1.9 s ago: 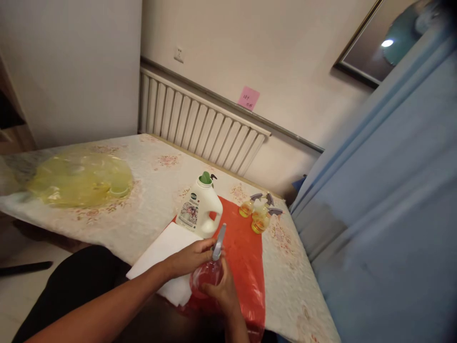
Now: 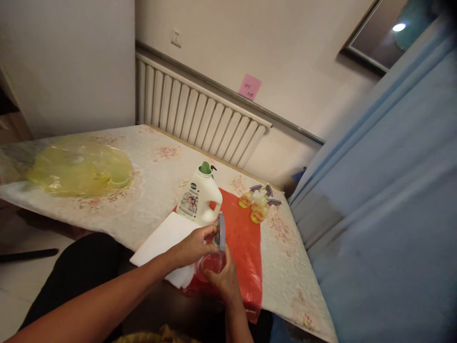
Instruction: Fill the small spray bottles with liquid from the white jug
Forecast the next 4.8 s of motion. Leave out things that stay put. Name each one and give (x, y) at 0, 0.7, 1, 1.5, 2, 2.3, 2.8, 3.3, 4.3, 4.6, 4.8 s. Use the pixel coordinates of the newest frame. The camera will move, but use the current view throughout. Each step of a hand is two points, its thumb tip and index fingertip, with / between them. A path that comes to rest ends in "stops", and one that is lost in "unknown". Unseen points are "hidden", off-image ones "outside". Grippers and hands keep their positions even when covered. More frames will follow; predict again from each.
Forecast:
pink translucent spray bottle: (211, 264) (211, 263) (211, 264) (210, 262) (210, 261) (211, 262) (225, 247) (223, 219) (221, 169) stops
grey trigger spray head with pale green collar: (221, 232) (219, 232) (218, 232) (216, 220) (217, 214) (215, 211) (172, 194) (172, 204) stops
left hand: (219, 250)/(224, 241) (220, 252)/(219, 241) (220, 248)/(223, 242) (220, 240)/(216, 231) (217, 231)/(217, 228) (215, 224)/(216, 221) (179, 202)/(181, 200) (171, 210)/(178, 206) stops
right hand: (206, 269)/(216, 240) (205, 269)/(214, 239) (204, 270)/(216, 240) (204, 272)/(215, 242) (203, 272)/(216, 242) (204, 271)/(217, 242) (221, 255)/(230, 231) unknown

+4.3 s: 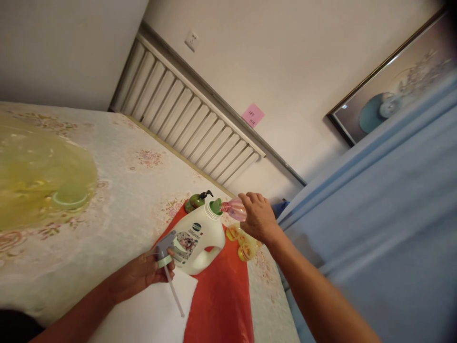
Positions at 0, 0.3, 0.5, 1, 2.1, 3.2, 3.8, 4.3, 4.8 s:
pink translucent spray bottle: (237, 210) (237, 209) (237, 207) (236, 205) (232, 206) (229, 306) (231, 318) (230, 323) (234, 321)
grey trigger spray head with pale green collar: (165, 249) (166, 250) (166, 250) hidden (166, 249) (179, 224) (204, 252) (208, 260) (214, 259)
right hand: (246, 220)/(239, 196) (247, 218)/(239, 195) (248, 217)/(240, 194) (248, 211)/(238, 192) (245, 211)/(234, 194) (226, 323)/(235, 283) (227, 337)/(238, 290) (220, 340)/(234, 291) (224, 335)/(238, 287)

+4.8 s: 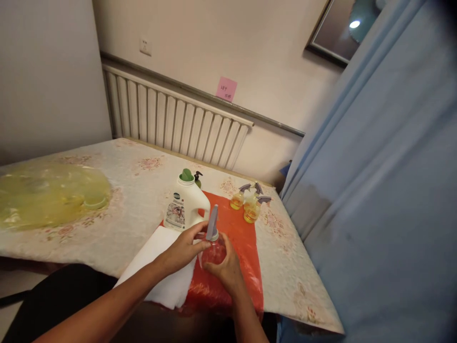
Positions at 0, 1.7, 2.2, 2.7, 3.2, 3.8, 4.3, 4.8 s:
pink translucent spray bottle: (214, 253) (208, 188) stops
grey trigger spray head with pale green collar: (212, 224) (212, 176) stops
yellow translucent spray bottle: (251, 212) (251, 212) (251, 212) (253, 212) (254, 225) (203, 278) (198, 285) (198, 285)
grey trigger spray head with pale pink collar: (264, 200) (264, 200) (264, 200) (264, 200) (268, 205) (214, 239) (203, 245) (202, 245)
right hand: (206, 263)/(218, 232) (206, 194)/(217, 188) (248, 212)/(262, 215) (248, 208)/(256, 210) (249, 222)/(259, 218) (197, 291)/(202, 259) (193, 297)/(197, 268) (192, 299)/(197, 265)

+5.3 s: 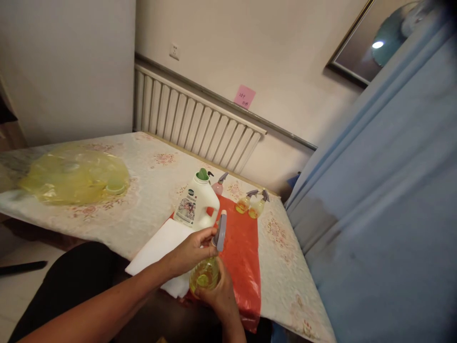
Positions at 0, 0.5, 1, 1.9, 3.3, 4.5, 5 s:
yellow translucent spray bottle: (204, 276) (208, 275) (208, 274) hidden (219, 177) (215, 174) (213, 172)
grey trigger spray head with pale pink collar: (221, 232) (214, 210) (205, 200) (157, 227) stops
left hand: (221, 252)/(222, 245) (222, 225)/(222, 218) (215, 214)/(214, 210) (166, 234)/(169, 228) stops

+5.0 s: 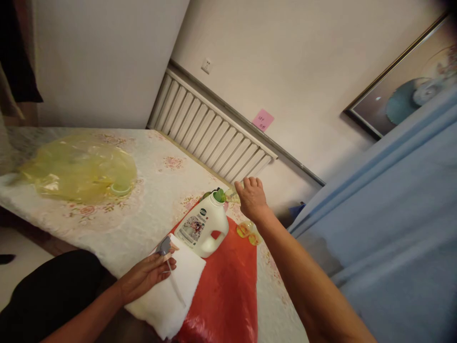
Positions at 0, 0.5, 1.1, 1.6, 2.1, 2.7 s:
yellow translucent spray bottle: (234, 195) (237, 202) (229, 270) (226, 279) (225, 282) (223, 286)
grey trigger spray head with pale pink collar: (165, 248) (165, 247) (193, 213) (208, 226) (225, 252) (224, 253)
left hand: (168, 255)/(174, 251) (170, 255)/(174, 250) (202, 224)/(203, 216) (220, 240)/(217, 230) (231, 268)/(230, 257) (228, 268)/(229, 260)
right hand: (243, 196)/(237, 184) (246, 207)/(240, 191) (227, 279)/(230, 258) (224, 287)/(229, 270) unknown

